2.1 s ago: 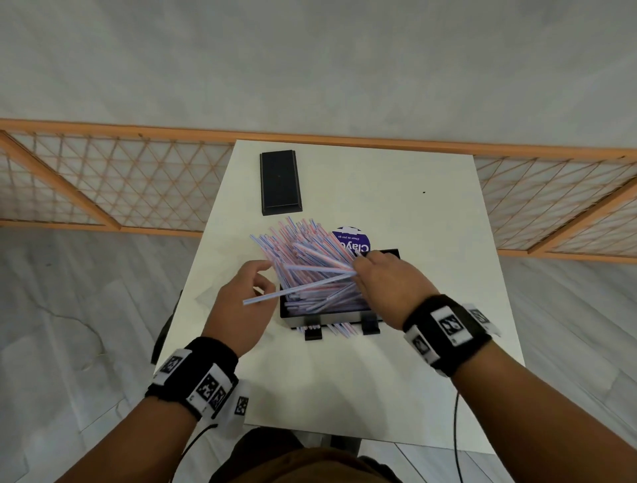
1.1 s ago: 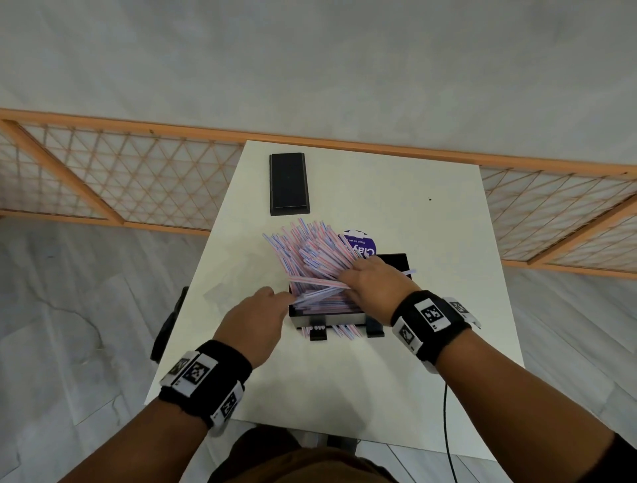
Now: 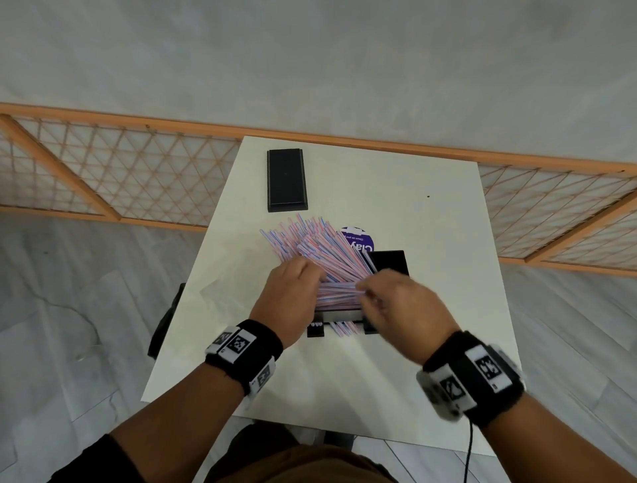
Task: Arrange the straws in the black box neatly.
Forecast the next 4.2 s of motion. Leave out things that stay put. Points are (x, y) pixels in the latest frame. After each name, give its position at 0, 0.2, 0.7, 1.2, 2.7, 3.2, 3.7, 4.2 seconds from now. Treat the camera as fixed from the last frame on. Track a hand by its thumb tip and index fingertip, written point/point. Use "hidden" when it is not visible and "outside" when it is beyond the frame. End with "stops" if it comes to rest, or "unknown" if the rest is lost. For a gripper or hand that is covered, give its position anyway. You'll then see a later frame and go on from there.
small bunch of striped straws: (344, 328) (344, 328) (343, 328) hidden (336, 338) (362, 363) hidden hidden
left hand: (311, 286)/(320, 284) (320, 300)/(325, 293) (303, 318)/(324, 307) (302, 314)/(327, 303) (298, 316)/(323, 304) (310, 296)/(319, 288) (277, 280)/(279, 253) (321, 301)/(320, 286)
right hand: (362, 297)/(362, 297) (346, 350)/(355, 337) (334, 330)/(348, 333) (323, 321)/(334, 334) (341, 365)/(342, 377) (399, 398)/(410, 408) (383, 279)/(382, 276) (331, 299)/(338, 305)

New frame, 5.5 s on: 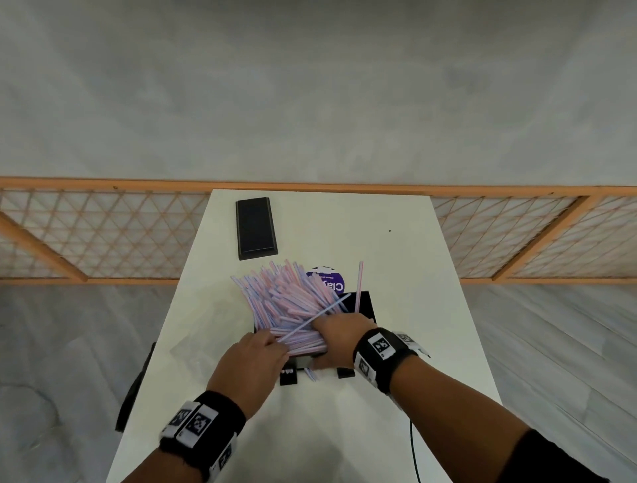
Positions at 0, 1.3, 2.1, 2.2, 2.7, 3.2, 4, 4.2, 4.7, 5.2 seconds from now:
left hand: (281, 360)/(282, 363) (281, 360)/(283, 361) (278, 365)/(282, 359) (278, 360)/(283, 359) (293, 349)/(291, 355) (305, 354)/(303, 360) (286, 339)/(267, 329) (305, 341)/(282, 323) (298, 323)/(293, 323) (271, 322)/(260, 320)
right hand: (311, 365)/(311, 332) (305, 373)/(313, 340) (304, 375)/(314, 340) (304, 373)/(312, 339) (314, 374)/(326, 358) (365, 294)/(371, 282) (307, 323)/(308, 319) (308, 337)/(307, 321) (300, 342)/(298, 329) (316, 337)/(314, 323)

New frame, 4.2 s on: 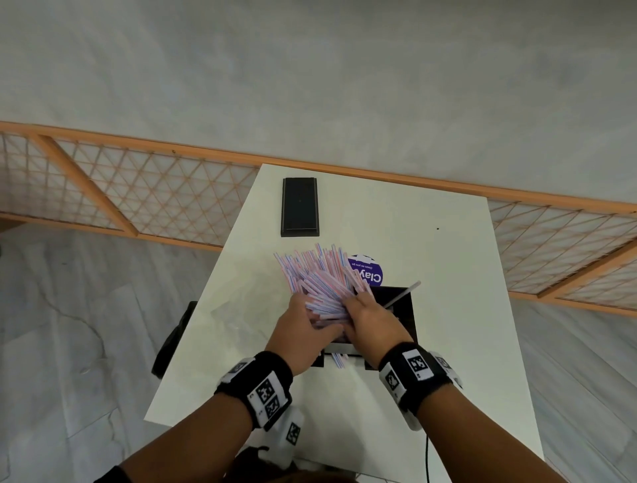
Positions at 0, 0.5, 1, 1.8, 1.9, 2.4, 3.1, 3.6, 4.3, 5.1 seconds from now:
pile of pink and blue striped straws: (324, 286) (324, 286) (324, 294) (323, 291) (324, 292) (325, 285) (327, 291) (329, 290) (330, 291) (334, 294)
left hand: (343, 326)/(321, 305) (338, 308)/(333, 307) (313, 302)/(301, 298) (315, 349)/(335, 335) (308, 342)/(328, 333) (356, 360)/(359, 340) (318, 324)/(328, 319) (326, 330)/(313, 339) (304, 333)/(312, 333) (320, 324)/(321, 321)
right hand: (344, 323)/(345, 307) (336, 326)/(335, 313) (353, 325)/(352, 311) (335, 349)/(351, 316) (336, 350)/(353, 321) (346, 354)/(349, 335) (340, 347)/(347, 325) (360, 327)/(366, 329) (343, 350)/(355, 328) (379, 318)/(389, 302)

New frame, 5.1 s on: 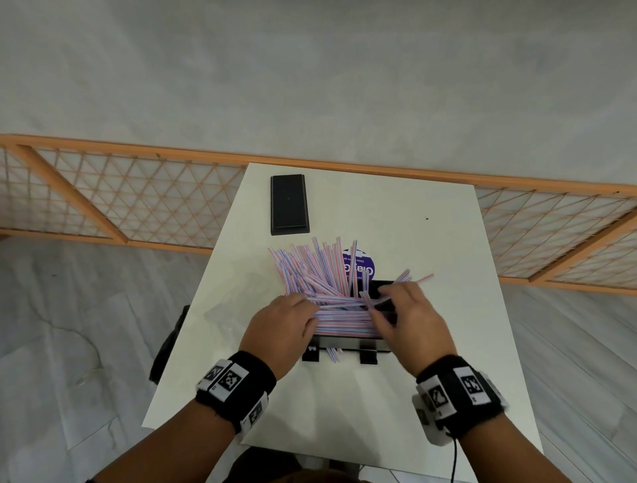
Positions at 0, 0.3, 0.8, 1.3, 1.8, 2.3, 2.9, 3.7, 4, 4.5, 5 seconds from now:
pile of pink and blue striped straws: (325, 289) (324, 290) (314, 285) (314, 282) (314, 284) (311, 284) (319, 290) (313, 297) (316, 298) (323, 296) (316, 294)
left hand: (313, 319)/(314, 317) (324, 308)/(312, 295) (371, 303)/(355, 281) (379, 298)/(367, 292) (368, 300)/(372, 296) (369, 293)/(368, 306) (365, 274)/(368, 276) (285, 277)/(295, 290) (261, 257)/(276, 260) (322, 293)/(314, 290) (325, 335)/(319, 310)
right hand: (371, 310)/(380, 293) (385, 294)/(424, 264) (368, 285)/(364, 260) (386, 292)/(381, 259) (375, 294)/(360, 285) (377, 298)/(374, 279) (353, 303)/(358, 279) (355, 322)/(350, 303) (359, 316)/(356, 312) (378, 321)/(367, 306) (346, 326)/(342, 321)

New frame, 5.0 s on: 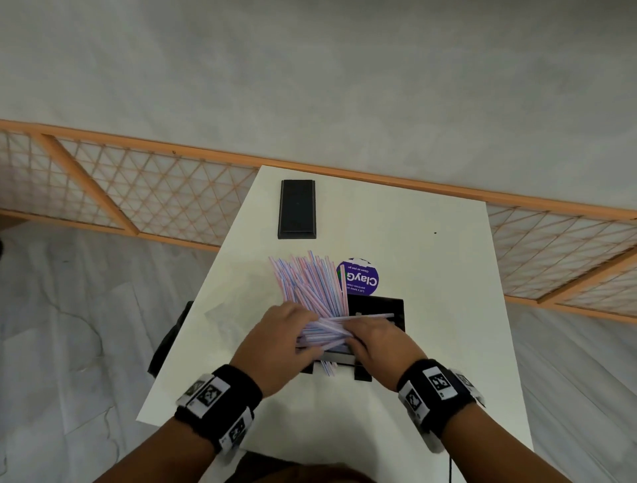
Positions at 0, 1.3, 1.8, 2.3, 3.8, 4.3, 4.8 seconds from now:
left hand: (323, 344)/(319, 319) (277, 322)/(273, 311) (318, 326)/(320, 308) (316, 339)/(321, 322) (332, 327)/(323, 310) (340, 322)/(342, 303) (335, 311)/(337, 314)
right hand: (345, 337)/(341, 331) (353, 332)/(353, 324) (330, 366)/(335, 336) (328, 368)/(336, 342) (343, 318)/(346, 309) (339, 318)/(337, 314) (335, 326)/(336, 321)

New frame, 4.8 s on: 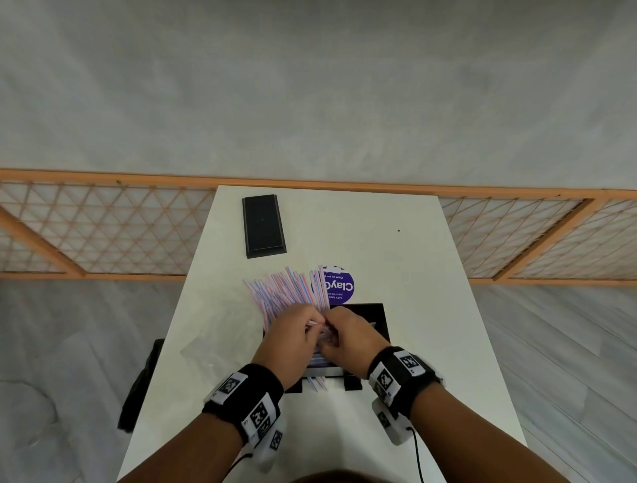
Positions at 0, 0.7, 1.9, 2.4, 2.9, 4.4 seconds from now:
pile of pink and blue striped straws: (297, 306) (298, 319) (301, 321) (296, 316) stops
left hand: (320, 324)/(322, 327) (288, 329)/(297, 328) (265, 348)/(286, 326) (306, 357)/(296, 327) (328, 366)/(312, 334) (302, 369)/(312, 345)
right hand: (322, 339)/(322, 334) (321, 323)/(319, 319) (368, 350)/(365, 342) (329, 343)/(328, 327) (313, 347)/(332, 347) (319, 312)/(331, 319)

